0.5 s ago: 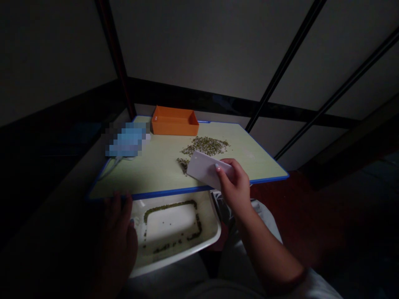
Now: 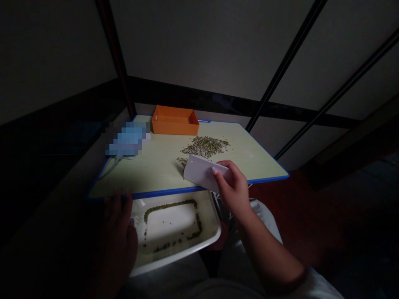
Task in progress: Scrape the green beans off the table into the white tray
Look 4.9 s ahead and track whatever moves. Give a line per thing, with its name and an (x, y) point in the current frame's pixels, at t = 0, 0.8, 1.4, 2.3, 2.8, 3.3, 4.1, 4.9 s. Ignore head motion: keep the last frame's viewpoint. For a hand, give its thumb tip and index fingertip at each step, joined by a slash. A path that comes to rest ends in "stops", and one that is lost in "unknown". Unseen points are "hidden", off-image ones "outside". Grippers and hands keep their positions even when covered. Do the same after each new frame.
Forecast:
white plastic scraper: (205, 174) (201, 177) (201, 170) (202, 175) (203, 176) (202, 174) (193, 185) (201, 171)
right hand: (215, 171)/(215, 170) (213, 179)/(211, 176) (211, 170)/(209, 167) (212, 174)/(210, 173) (212, 176)/(210, 176) (211, 174)/(210, 173) (204, 183)/(202, 181) (209, 171)/(207, 169)

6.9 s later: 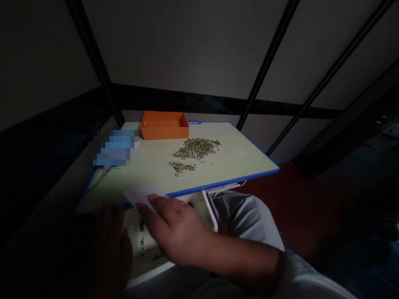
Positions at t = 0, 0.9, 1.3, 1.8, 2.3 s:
white plastic scraper: (146, 200) (169, 189) (173, 187) (176, 184) (187, 180)
right hand: (150, 225)/(138, 210) (171, 210)/(159, 194) (172, 208)/(163, 191) (177, 204)/(166, 188) (189, 198)/(179, 184)

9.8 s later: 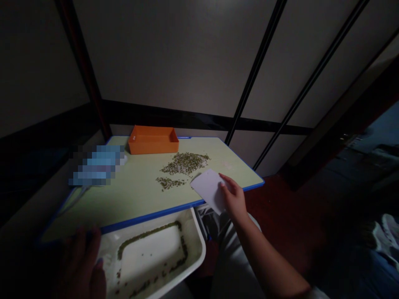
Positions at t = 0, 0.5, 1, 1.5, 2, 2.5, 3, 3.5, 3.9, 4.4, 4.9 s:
white plastic scraper: (211, 189) (197, 201) (188, 209) (187, 191) (183, 189) (178, 192) (181, 191) (177, 191) (172, 188) (157, 185) (157, 191)
right hand: (220, 183)/(219, 176) (207, 191)/(205, 183) (200, 198)/(198, 189) (197, 182)/(195, 174) (193, 180)/(190, 172) (189, 183)/(186, 174) (190, 182)/(188, 173) (186, 182)/(182, 174) (181, 180)/(176, 172) (167, 177)/(160, 171) (166, 179)/(158, 173)

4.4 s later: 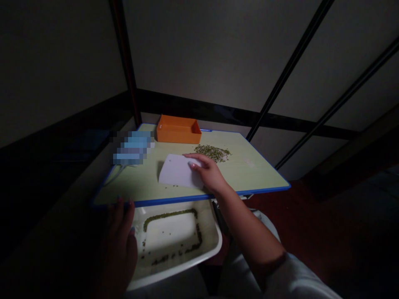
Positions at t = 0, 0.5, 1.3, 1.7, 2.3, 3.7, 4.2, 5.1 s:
white plastic scraper: (181, 171) (181, 176) (183, 181) (188, 178) (231, 168) (207, 174) (203, 171) (204, 171)
right hand: (191, 165)/(185, 157) (189, 166)/(183, 160) (191, 171)/(184, 163) (198, 169)/(192, 161) (242, 165)/(242, 157) (217, 169)/(213, 162) (211, 167)/(208, 159) (213, 167)/(210, 160)

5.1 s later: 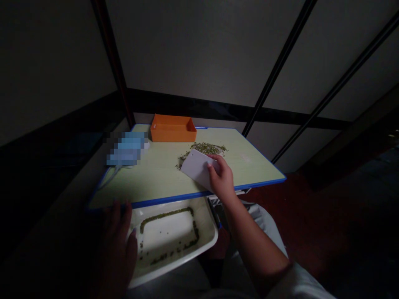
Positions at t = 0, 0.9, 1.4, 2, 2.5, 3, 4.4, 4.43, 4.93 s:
white plastic scraper: (200, 169) (197, 166) (190, 165) (196, 169) (196, 173) (193, 172) (199, 167) (199, 168) (184, 166)
right hand: (209, 164)/(206, 157) (203, 162)/(200, 155) (198, 160)/(194, 153) (204, 162)/(201, 156) (204, 165)/(200, 159) (202, 165)/(197, 159) (209, 163)/(208, 156) (208, 163)/(206, 155) (191, 162)/(187, 152)

